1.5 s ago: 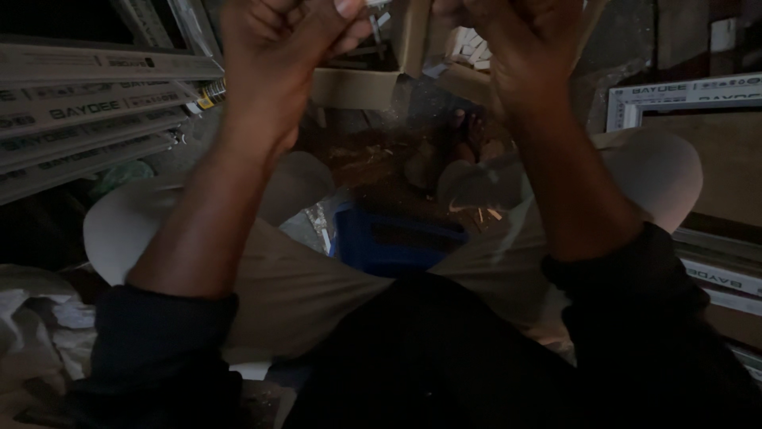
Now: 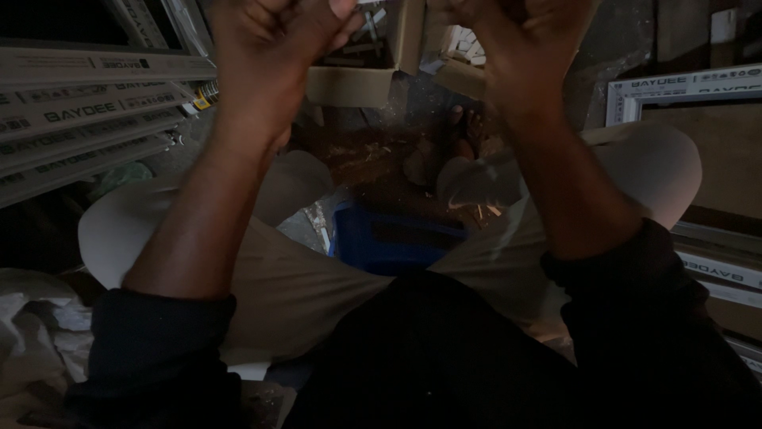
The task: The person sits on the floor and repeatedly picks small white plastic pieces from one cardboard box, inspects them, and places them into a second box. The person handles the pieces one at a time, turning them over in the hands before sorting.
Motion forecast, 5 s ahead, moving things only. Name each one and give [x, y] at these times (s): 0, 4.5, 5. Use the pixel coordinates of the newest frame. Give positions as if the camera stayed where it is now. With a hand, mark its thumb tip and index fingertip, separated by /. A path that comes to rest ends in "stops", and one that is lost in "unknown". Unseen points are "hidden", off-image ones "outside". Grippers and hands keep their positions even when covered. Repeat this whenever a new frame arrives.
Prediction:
left hand: [342, 7]/[347, 4] [376, 58]/[359, 25] [383, 51]/[366, 17]

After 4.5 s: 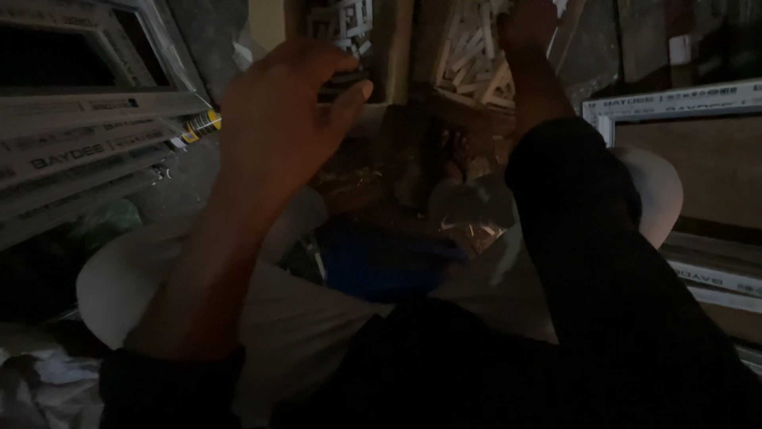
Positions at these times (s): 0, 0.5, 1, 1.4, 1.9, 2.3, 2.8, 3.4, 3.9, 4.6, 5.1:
white slotted plastic piece: hidden hidden [414, 33] [363, 43] [370, 57] [378, 77] [373, 68] [370, 68] [374, 56] [373, 45] [386, 69]
white plastic insert strip: hidden hidden [446, 40] [426, 44] [435, 42] [406, 57] [400, 59] [397, 60] [394, 52] [388, 43] [402, 68]
left hand: [363, 95]/[345, 64] [370, 88]/[352, 56] [373, 66]/[375, 15] [371, 65]/[373, 33] [370, 64]/[364, 37] [379, 79]/[372, 36] [377, 75]/[368, 36] [375, 73]/[361, 33] [382, 66]/[370, 20] [378, 57]/[370, 12] [390, 85]/[384, 42]

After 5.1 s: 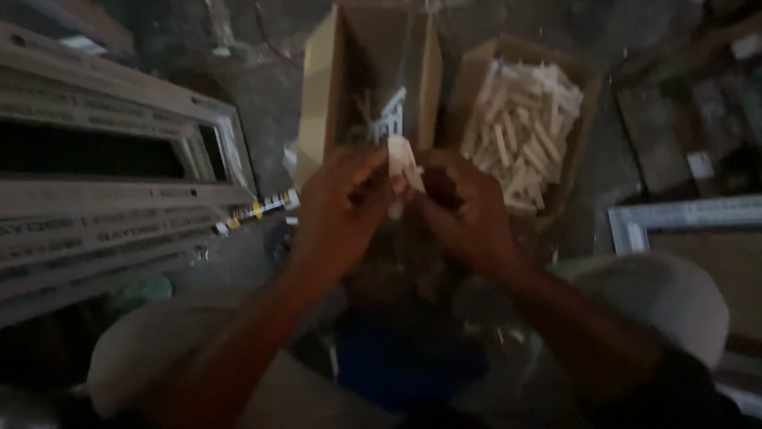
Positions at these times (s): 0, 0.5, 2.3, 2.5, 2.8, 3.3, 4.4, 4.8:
white slotted plastic piece: [395, 170] [410, 180] hidden hidden [450, 164] [413, 168] [408, 175] [402, 168]
white plastic insert strip: [412, 170] [419, 189] hidden hidden hidden [423, 160] [427, 183] [428, 180]
right hand: [411, 196]/[411, 171] [416, 194]/[406, 173] [566, 202]/[542, 198] outside/[736, 170] [465, 141]/[442, 156] [431, 170]/[412, 158] [424, 173]/[411, 156] [427, 170]/[421, 153]

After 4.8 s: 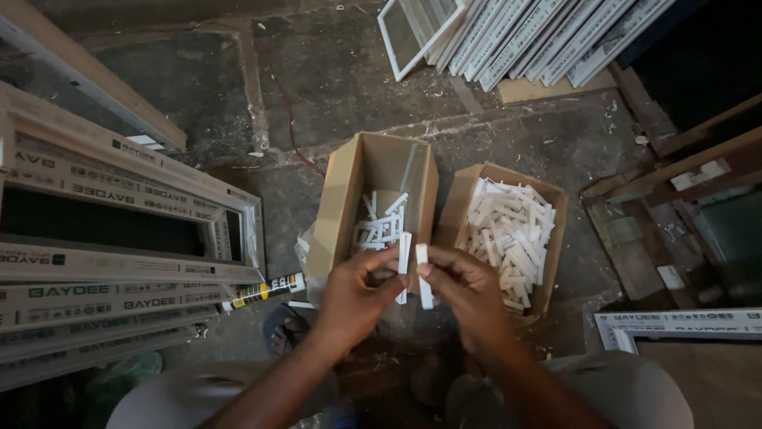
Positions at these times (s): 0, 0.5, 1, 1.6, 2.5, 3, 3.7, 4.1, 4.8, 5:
white slotted plastic piece: [404, 266] [408, 271] [414, 269] [429, 265] [422, 249] [427, 255] [427, 252] [426, 255] [418, 257] [418, 258]
white plastic insert strip: [424, 276] [423, 283] [424, 285] [433, 272] [427, 253] [430, 259] hidden hidden hidden hidden
left hand: [406, 281]/[406, 249] [406, 288]/[408, 262] [413, 295]/[411, 261] [422, 311]/[419, 260] [392, 276]/[397, 256] [399, 285]/[404, 264] [393, 273]/[394, 256] [393, 271]/[394, 257] [385, 272]/[387, 245] [384, 268]/[386, 246]
right hand: [423, 269]/[419, 254] [423, 273]/[415, 255] [421, 274]/[419, 258] [441, 260]/[449, 231] [465, 253]/[459, 225] [468, 252]/[460, 235] [466, 252]/[459, 238] [468, 255]/[465, 243] [462, 257]/[456, 248] [462, 259]/[458, 250]

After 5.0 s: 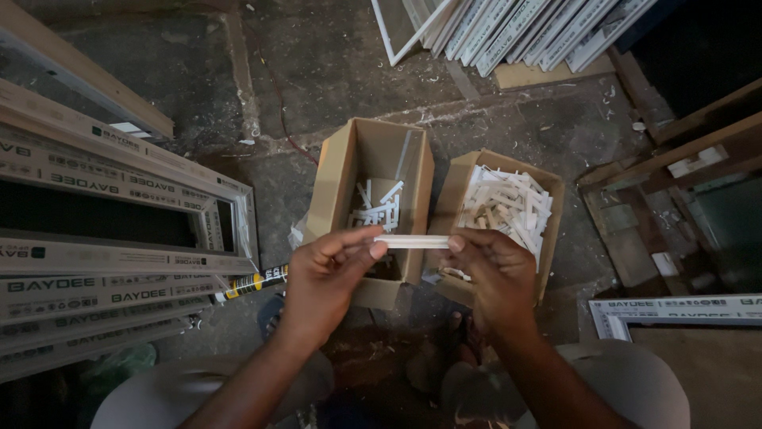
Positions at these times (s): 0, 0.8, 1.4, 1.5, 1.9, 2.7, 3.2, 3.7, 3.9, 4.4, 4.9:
white slotted plastic piece: [413, 242] [355, 219] hidden hidden hidden hidden hidden hidden hidden hidden hidden
left hand: [378, 252]/[380, 230] [358, 238]/[351, 217] [356, 240]/[344, 216] [358, 238]/[346, 214] [373, 252]/[363, 227] [375, 260]/[369, 232] [374, 257]/[372, 234] [377, 255]/[374, 232] [377, 245]/[379, 229] [401, 256]/[399, 241] [398, 263]/[400, 244]
right hand: [458, 241]/[453, 233] [593, 188]/[574, 184] [510, 225]/[517, 221] [513, 242]/[520, 233] [517, 238]/[527, 233] [515, 245]/[520, 238] [518, 211]/[529, 207] [484, 237]/[500, 238] [483, 217]/[486, 224] [410, 267]/[405, 255] [407, 273]/[403, 262]

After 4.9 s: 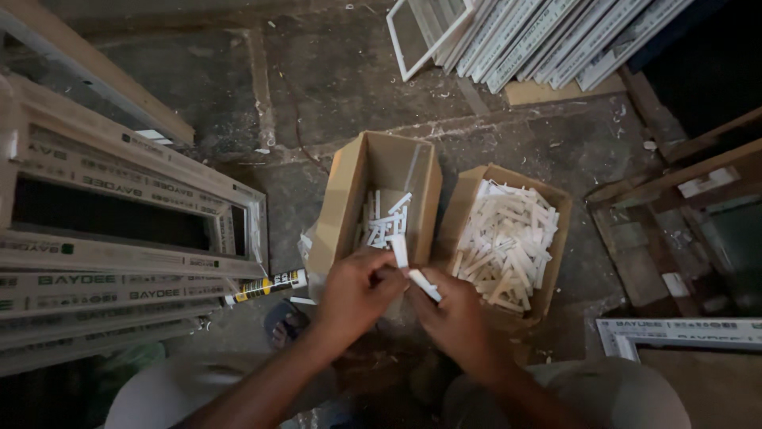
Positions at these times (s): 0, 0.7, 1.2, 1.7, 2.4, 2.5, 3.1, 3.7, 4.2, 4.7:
white slotted plastic piece: [400, 255] [391, 257] [392, 257] [397, 261] [403, 273] [403, 274] [416, 264] [423, 251] stops
white plastic insert strip: [425, 285] [433, 267] [415, 276] [412, 284] [416, 285] [416, 286] [421, 272] [431, 256] hidden hidden
left hand: [400, 276]/[403, 257] [389, 268]/[389, 243] [391, 281]/[389, 248] [397, 292]/[395, 252] [402, 303]/[402, 253] [403, 308]/[403, 252] [416, 307]/[410, 254] [396, 277]/[397, 252] [386, 269]/[396, 253] [392, 275]/[400, 256]
right hand: [409, 286]/[406, 275] [428, 260]/[420, 253] [417, 271]/[411, 262] [412, 278]/[406, 265] [415, 275]/[410, 266] [415, 275]/[411, 266] [431, 256]/[434, 234] [440, 248]/[448, 228] [460, 247]/[452, 227] [453, 254]/[452, 232]

